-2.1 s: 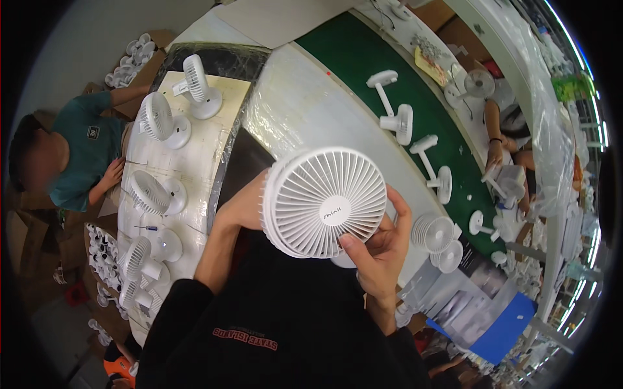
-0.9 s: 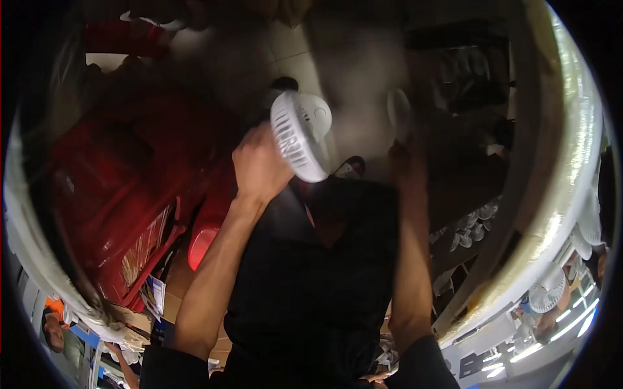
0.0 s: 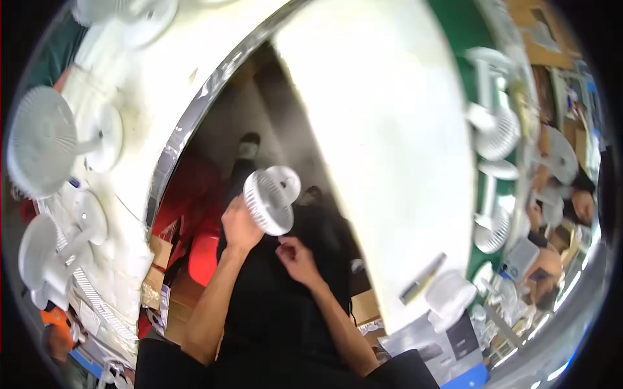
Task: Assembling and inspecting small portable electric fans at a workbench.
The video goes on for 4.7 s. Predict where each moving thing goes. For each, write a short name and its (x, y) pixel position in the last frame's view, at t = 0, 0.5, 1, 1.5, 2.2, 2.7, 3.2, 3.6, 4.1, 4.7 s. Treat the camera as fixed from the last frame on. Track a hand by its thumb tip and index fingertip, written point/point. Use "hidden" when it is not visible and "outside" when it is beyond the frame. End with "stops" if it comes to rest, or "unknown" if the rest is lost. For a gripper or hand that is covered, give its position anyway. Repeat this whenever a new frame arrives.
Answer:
white desk fan: (270, 199) (404, 241) (405, 140) (402, 134) (460, 289) (464, 301) (465, 307) (484, 326) (489, 353) (485, 357)
round white fan grille: (463, 291) (463, 291) (463, 291) (466, 293) (502, 341) (487, 355) (494, 350) (506, 343) (508, 362) (501, 360)
left hand: (262, 211)/(255, 201) (441, 287)/(441, 260) (443, 152)/(439, 130) (444, 163)/(443, 142) (477, 329)/(505, 287) (477, 343)/(491, 303) (480, 348)/(495, 308) (497, 365)/(512, 327) (491, 378)/(489, 364) (479, 375)/(478, 359)
right hand: (281, 249)/(282, 239) (423, 269)/(429, 256) (422, 268)/(433, 260) (445, 298)/(456, 297) (514, 333)/(524, 322) (508, 342)/(515, 328) (470, 377)/(525, 329) (477, 382)/(541, 324) outside/(526, 328) outside/(524, 335)

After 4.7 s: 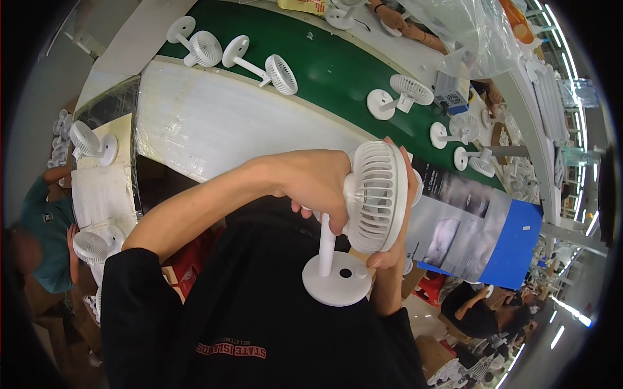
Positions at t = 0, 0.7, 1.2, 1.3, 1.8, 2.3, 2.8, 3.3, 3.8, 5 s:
white desk fan: (362, 207) (328, 214) (309, 225) (298, 211) (88, 165) (96, 106) stops
round white fan grille: (398, 197) (345, 216) (323, 225) (311, 210) (79, 164) (101, 98) stops
round white fan grille: (373, 165) (373, 165) (373, 165) (373, 165) (372, 165) (388, 148) (311, 151) (279, 160) (279, 175) (282, 172)
white desk fan: (199, 46) (199, 46) (199, 46) (199, 46) (199, 46) (199, 46) (126, 10) (95, 106) (120, 140) (79, 169)
left hand: (333, 232)/(330, 214) (326, 225)/(332, 210) (305, 232)/(310, 212) (280, 216)/(282, 195) (87, 171)/(79, 170) (154, 51)/(141, 44) (137, 48)/(134, 34) (91, 96)/(130, 64) (119, 119)/(165, 96) (78, 154)/(68, 157)
right hand: (367, 269)/(399, 147) (314, 272)/(357, 182) (292, 283)/(328, 183) (288, 263)/(310, 171) (358, 184)/(372, 170) (376, 165)/(380, 165) (324, 166)/(324, 166) (298, 165)/(296, 166) (297, 179)/(293, 177) (299, 178)/(297, 176)

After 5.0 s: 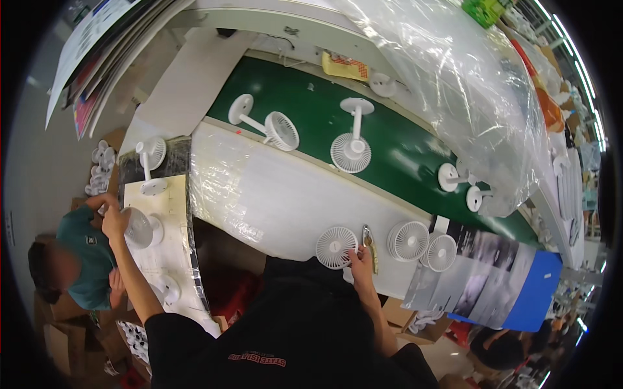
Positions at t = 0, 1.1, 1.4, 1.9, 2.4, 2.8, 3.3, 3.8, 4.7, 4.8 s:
round white fan grille: (337, 247) (333, 239) (329, 245) (341, 245) (370, 257) (384, 289) (409, 287) (452, 291) (455, 295) (451, 298)
white desk fan: (139, 229) (163, 307) stops
white desk fan: (273, 127) (264, 170) (268, 231) (275, 212) (321, 233) (368, 278) (387, 286) (418, 299) (426, 304) (424, 303)
left hand: (135, 210)/(123, 208) (245, 159)/(243, 147) (272, 214)/(278, 201) (272, 219)/(252, 197) (313, 233)/(299, 199) (367, 265)/(373, 228) (386, 321)/(410, 251) (429, 328)/(440, 255) (441, 333)/(446, 265) (439, 335)/(447, 267)
right hand: (351, 252)/(349, 249) (338, 241)/(347, 225) (316, 255)/(331, 227) (330, 259)/(344, 228) (349, 278)/(378, 231) (363, 307)/(388, 268) (381, 307)/(424, 267) (426, 341)/(446, 256) (427, 351)/(446, 261) (414, 357)/(448, 265)

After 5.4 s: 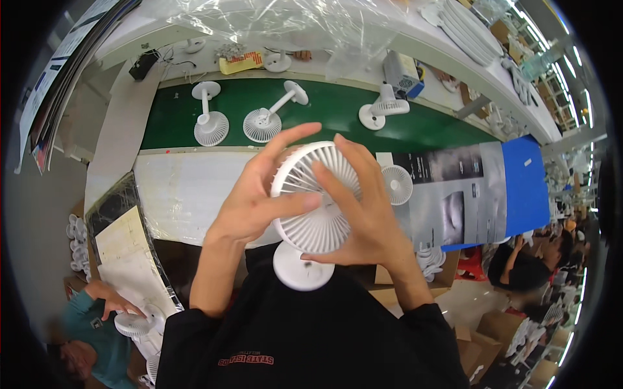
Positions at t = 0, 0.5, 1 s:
round white fan grille: (320, 199) (338, 222) (318, 208)
white desk fan: (311, 206) (331, 219) (318, 214)
left hand: (314, 217)/(320, 136) (333, 234)/(345, 186) (310, 212)/(333, 173)
right hand: (314, 249)/(318, 169) (372, 197)/(352, 197) (348, 173)/(337, 181)

